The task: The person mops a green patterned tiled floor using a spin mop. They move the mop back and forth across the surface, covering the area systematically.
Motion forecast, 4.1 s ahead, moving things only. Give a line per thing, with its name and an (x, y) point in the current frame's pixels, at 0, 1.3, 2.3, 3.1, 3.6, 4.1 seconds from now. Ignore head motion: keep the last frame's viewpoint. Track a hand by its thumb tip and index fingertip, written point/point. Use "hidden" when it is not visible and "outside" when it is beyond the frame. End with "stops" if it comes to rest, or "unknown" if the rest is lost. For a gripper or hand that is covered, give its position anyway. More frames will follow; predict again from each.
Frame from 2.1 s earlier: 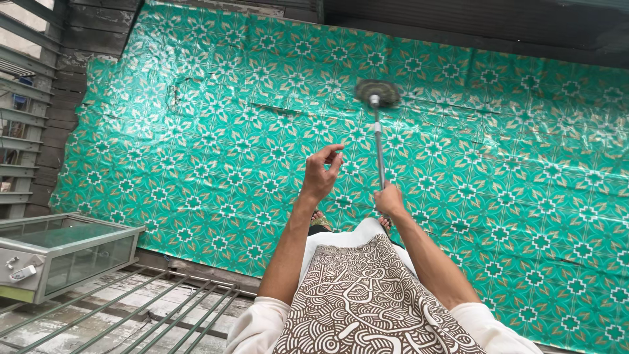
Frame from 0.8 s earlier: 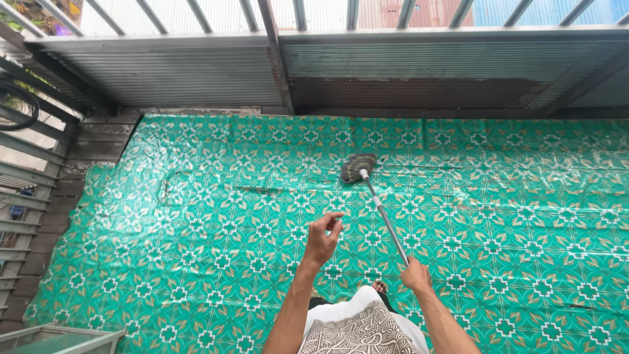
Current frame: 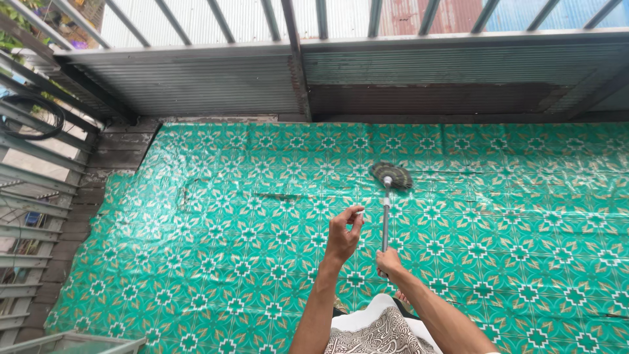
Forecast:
spin mop with grey head and metal handle: (386, 202) (418, 163) (282, 168) (214, 214) (292, 171) (376, 176)
left hand: (361, 216)/(363, 207) (350, 174)/(352, 167) (264, 182)/(264, 175) (209, 202)/(208, 195) (266, 182)/(267, 176) (304, 182)/(302, 172)
right hand: (375, 249)/(377, 255) (427, 216)/(433, 212) (307, 220)/(312, 212) (280, 231)/(267, 224) (335, 223)/(333, 210) (362, 219)/(366, 224)

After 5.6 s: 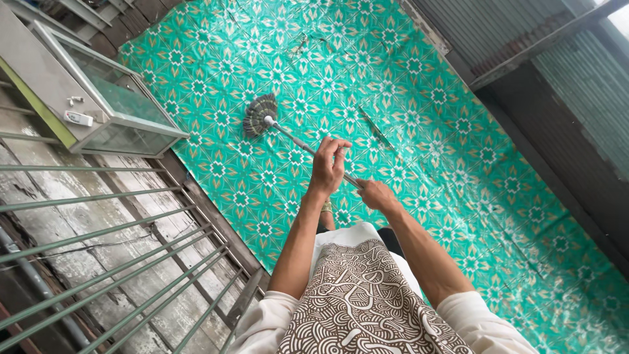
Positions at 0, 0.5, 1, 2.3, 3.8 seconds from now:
spin mop with grey head and metal handle: (298, 142) (353, 103) (400, 77) (289, 213) (388, 137)
left hand: (342, 147)/(349, 143) (362, 143)/(362, 141) (386, 122)/(390, 115) (335, 230)/(324, 222) (360, 214)/(359, 204)
right hand: (359, 193)/(356, 180) (392, 166)/(394, 157) (413, 140)/(418, 138) (360, 230)/(350, 220) (393, 190)/(399, 190)

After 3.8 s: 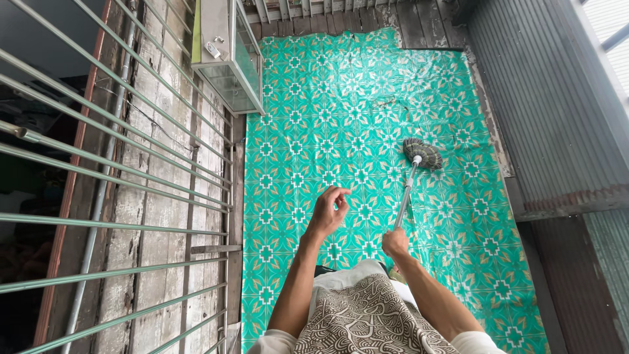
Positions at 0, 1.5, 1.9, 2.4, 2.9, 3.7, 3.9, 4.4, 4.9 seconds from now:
spin mop with grey head and metal handle: (409, 183) (373, 179) (401, 181) (364, 172) (308, 184) (359, 176) (382, 174) (365, 173) (295, 170)
left hand: (346, 202)/(350, 193) (369, 208)/(369, 198) (361, 212)/(363, 196) (340, 212)/(344, 197) (348, 208)/(346, 193) (371, 206)/(370, 195) (366, 205)/(365, 194) (278, 197)/(276, 188) (264, 191)/(261, 183)
right hand: (387, 229)/(393, 235) (406, 240)/(408, 228) (400, 240)/(407, 241) (358, 220)/(361, 224) (349, 233)/(351, 228) (394, 231)/(397, 224) (401, 232)/(406, 227) (354, 227)/(363, 228) (326, 228)/(327, 215)

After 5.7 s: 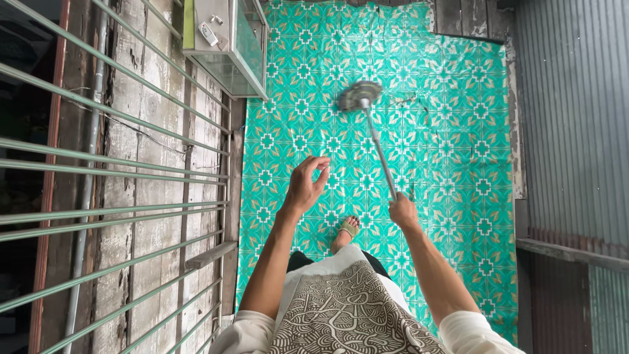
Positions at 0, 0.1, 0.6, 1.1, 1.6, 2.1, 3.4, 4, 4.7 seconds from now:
spin mop with grey head and metal handle: (374, 136) (389, 131) (367, 104) (305, 68) (376, 73) (437, 190) (395, 238) (398, 239) (391, 308)
left hand: (328, 170)/(328, 161) (332, 166)/(331, 156) (313, 124)/(314, 115) (286, 73)/(286, 65) (327, 70)/(331, 64) (381, 131)/(388, 128) (359, 248)/(368, 249) (362, 242)/(370, 240) (349, 257)/(356, 257)
right hand: (390, 201)/(395, 195) (392, 192)/(399, 190) (353, 164)/(361, 165) (332, 135)/(333, 122) (364, 144)/(371, 135) (373, 228)/(386, 230) (321, 265)/(334, 265) (329, 272)/(341, 272) (315, 314)/(325, 319)

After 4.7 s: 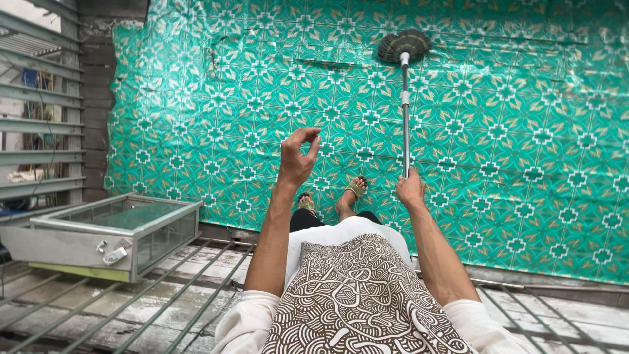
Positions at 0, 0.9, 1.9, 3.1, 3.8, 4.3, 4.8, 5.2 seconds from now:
spin mop with grey head and metal handle: (405, 97) (310, 129) (262, 140) (368, 147) (418, 127) (497, 135) (450, 96) (399, 26)
left hand: (319, 137)/(320, 129) (254, 179)/(254, 173) (238, 184)/(238, 177) (321, 187)/(325, 181) (423, 175)/(425, 171) (449, 160)/(451, 160) (445, 140)/(447, 138) (452, 90)/(450, 85)
right hand: (402, 178)/(409, 169) (319, 203)/(327, 194) (305, 200)/(307, 189) (347, 217)/(356, 209) (428, 214)/(436, 199) (449, 193)/(455, 196) (416, 171)/(430, 164) (436, 122)/(431, 116)

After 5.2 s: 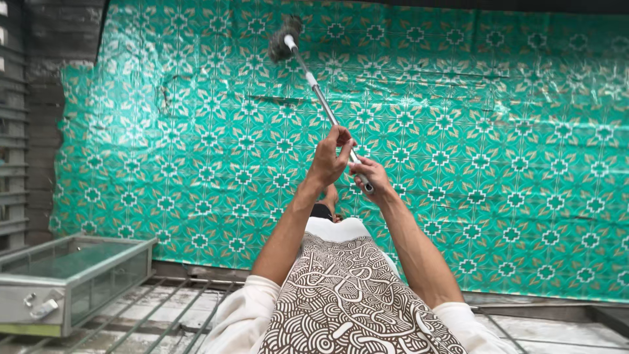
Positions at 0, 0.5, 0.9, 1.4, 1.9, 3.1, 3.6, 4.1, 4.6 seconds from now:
spin mop with grey head and metal handle: (311, 80) (337, 79) (364, 74) (324, 65) (332, 63) (380, 66) (363, 90) (396, 136) (347, 240)
left hand: (351, 142)/(349, 137) (348, 99)/(349, 93) (339, 86)/(341, 81) (320, 84)/(320, 79) (351, 75)/(352, 69) (421, 101)/(417, 89) (414, 145)/(407, 136) (421, 239)/(412, 234) (412, 269)/(402, 266)
right hand: (353, 164)/(351, 158) (378, 151)/(374, 156) (390, 154)/(397, 151) (352, 140)/(356, 133) (392, 125)/(389, 115) (434, 135)/(425, 119) (429, 129)/(423, 117) (449, 185)/(448, 170) (425, 220)/(411, 213)

